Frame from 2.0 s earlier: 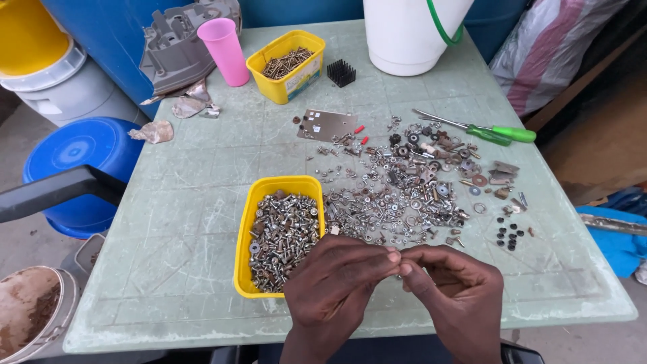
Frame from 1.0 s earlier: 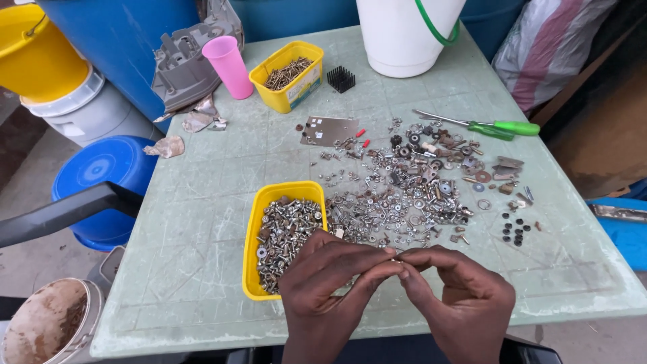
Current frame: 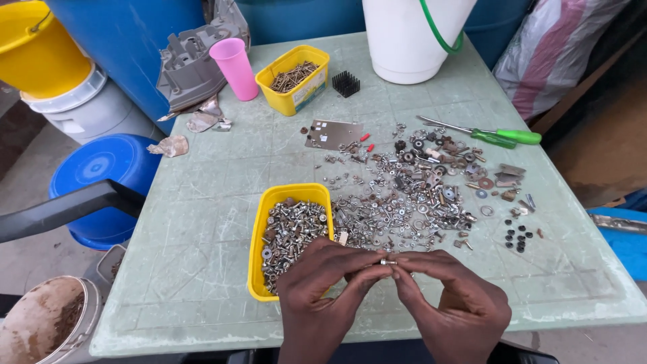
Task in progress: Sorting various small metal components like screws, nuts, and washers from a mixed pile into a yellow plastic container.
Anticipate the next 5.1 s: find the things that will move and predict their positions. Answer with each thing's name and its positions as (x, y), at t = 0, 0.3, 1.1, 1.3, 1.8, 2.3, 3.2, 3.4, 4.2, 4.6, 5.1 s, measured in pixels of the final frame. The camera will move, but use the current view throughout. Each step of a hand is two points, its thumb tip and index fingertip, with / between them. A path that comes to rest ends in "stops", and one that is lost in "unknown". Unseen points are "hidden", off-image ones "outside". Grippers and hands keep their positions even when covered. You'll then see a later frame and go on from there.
small silver screw: (390, 263) (385, 275) (378, 268) (349, 250) hidden hidden hidden hidden hidden hidden hidden
small metal nut: (383, 262) (381, 275) hidden hidden hidden hidden hidden hidden hidden hidden hidden
thin metal screw: hidden hidden hidden hidden hidden hidden hidden (440, 218) (420, 245) (420, 248) (408, 256)
left hand: (386, 266)/(383, 256) (382, 277)/(384, 271) (281, 241)/(293, 228) (234, 246)/(243, 225) (234, 248)/(247, 236) (401, 254)/(404, 231) (384, 248)/(398, 228) (380, 234)/(393, 214) (415, 252)/(413, 238) (409, 256)/(411, 243) (412, 265)/(419, 248)
right hand: (394, 267)/(403, 260) (391, 280)/(393, 268) (383, 270)/(382, 269) (352, 253)/(353, 245) (394, 210)/(396, 180) (415, 245)/(387, 206) (427, 231)/(428, 221) (450, 225)/(459, 214) (427, 245)/(428, 222) (431, 249)/(429, 230) (418, 262)/(427, 248)

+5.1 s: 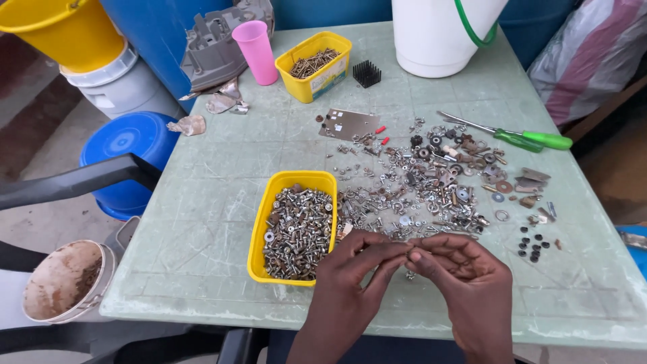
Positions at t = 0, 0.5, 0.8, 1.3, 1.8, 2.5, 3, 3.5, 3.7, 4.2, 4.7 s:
thin metal screw: (399, 250) (382, 257) (335, 248) hidden hidden hidden hidden hidden hidden hidden hidden
left hand: (401, 259)/(408, 242) (375, 258)/(372, 253) (313, 243)/(321, 233) (252, 233)/(252, 226) (192, 237)/(206, 223) (265, 249)/(277, 238) (408, 248)/(402, 220) (396, 241)/(400, 237) (390, 234)/(396, 225) (389, 239)/(409, 225) (390, 265)/(397, 241)
right hand: (411, 257)/(421, 244) (395, 260)/(404, 250) (341, 240)/(350, 233) (344, 227)/(360, 211) (321, 239)/(333, 222) (375, 219)/(364, 209) (444, 244)/(445, 224) (409, 215)/(406, 202) (412, 213)/(411, 206) (419, 241)/(421, 238) (377, 245)/(396, 198)

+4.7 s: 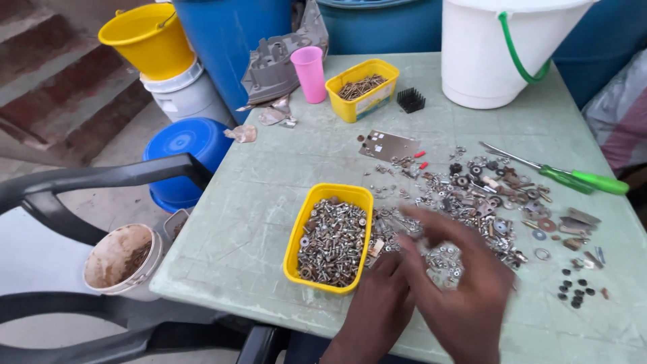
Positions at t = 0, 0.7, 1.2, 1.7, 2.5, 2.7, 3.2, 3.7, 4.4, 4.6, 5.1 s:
short silver bolt: hidden (440, 256) (599, 338) hidden hidden hidden hidden hidden hidden hidden hidden
small silver nut: hidden hidden hidden hidden hidden hidden hidden hidden hidden (472, 257) (488, 256)
left hand: (417, 285)/(426, 262) (432, 254)/(416, 219) (461, 252)/(463, 232) (441, 275)/(450, 277) (430, 269)/(427, 247) (422, 263)/(428, 253) (417, 253)/(426, 238) (436, 267)/(435, 256) (448, 257)/(446, 256) (444, 255)/(443, 252) (344, 218)/(342, 215)
right hand: (407, 258)/(430, 216) (446, 263)/(444, 244) (567, 325)/(614, 329) (396, 259)/(392, 240) (457, 292)/(459, 255) (440, 282)/(437, 257) (466, 269)/(463, 238) (453, 265)/(452, 261) (460, 263)/(459, 254) (471, 259)/(470, 243) (494, 258)/(488, 245)

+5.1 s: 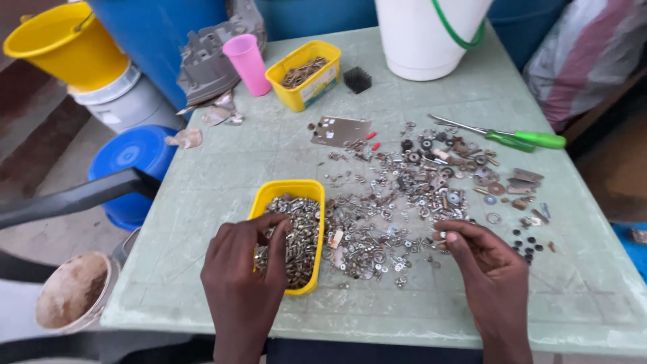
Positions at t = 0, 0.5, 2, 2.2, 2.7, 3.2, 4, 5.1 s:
small silver nut: (443, 236) (408, 260) hidden hidden hidden hidden hidden hidden
small silver screw: hidden hidden hidden hidden hidden (363, 265) (378, 252) hidden
left hand: (286, 224)/(282, 221) (392, 264)/(388, 242) (324, 282)/(334, 274) (320, 279)/(331, 274) (330, 279)/(325, 283) (330, 281)/(326, 289) (256, 245)/(272, 229) (313, 272)/(331, 266)
right hand: (449, 237)/(442, 224) (415, 260)/(418, 245) (350, 279)/(344, 270) (354, 280)/(348, 271) (358, 277)/(357, 272) (367, 264)/(366, 260) (382, 256)/(386, 251) (349, 280)/(348, 274)

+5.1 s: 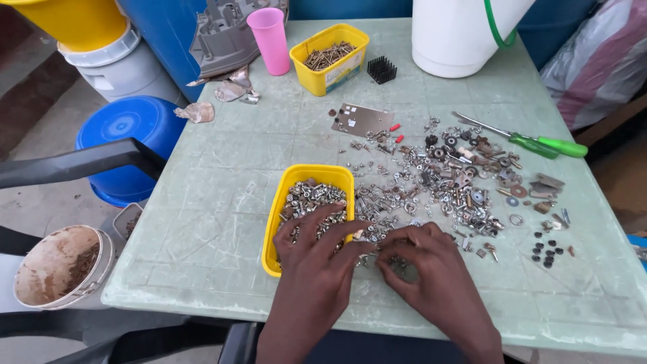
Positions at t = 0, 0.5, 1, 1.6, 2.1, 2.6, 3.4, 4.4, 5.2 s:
left hand: (351, 253)/(373, 247) (347, 253)/(371, 249) (309, 242)/(336, 239) (363, 274)/(362, 270) (357, 276)/(366, 261) (360, 253)/(363, 252) (313, 225)/(327, 217) (335, 232)/(350, 225) (344, 243)/(361, 232)
right hand: (378, 264)/(378, 259) (375, 261)/(373, 248) (375, 248)/(376, 239) (387, 267)/(386, 259) (399, 222)/(403, 197) (380, 250)/(375, 241) (402, 229)/(405, 217) (405, 241)/(403, 228) (395, 242)/(393, 224)

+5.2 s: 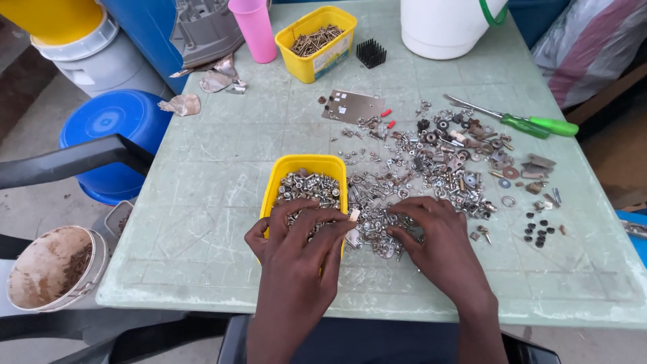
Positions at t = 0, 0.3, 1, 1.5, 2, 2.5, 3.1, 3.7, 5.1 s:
left hand: (338, 235)/(355, 223) (337, 233)/(351, 224) (380, 232)/(380, 229) (328, 210)/(326, 193) (325, 214)/(333, 207) (325, 217)/(332, 211) (308, 204)/(314, 194) (301, 211)/(309, 202) (286, 214)/(313, 194)
right hand: (390, 230)/(388, 213) (391, 226)/(389, 221) (384, 230)/(385, 227) (409, 231)/(409, 216) (418, 213)/(421, 206) (382, 224)/(382, 216) (362, 202)/(363, 184) (360, 204)/(358, 196) (369, 209)/(368, 198)

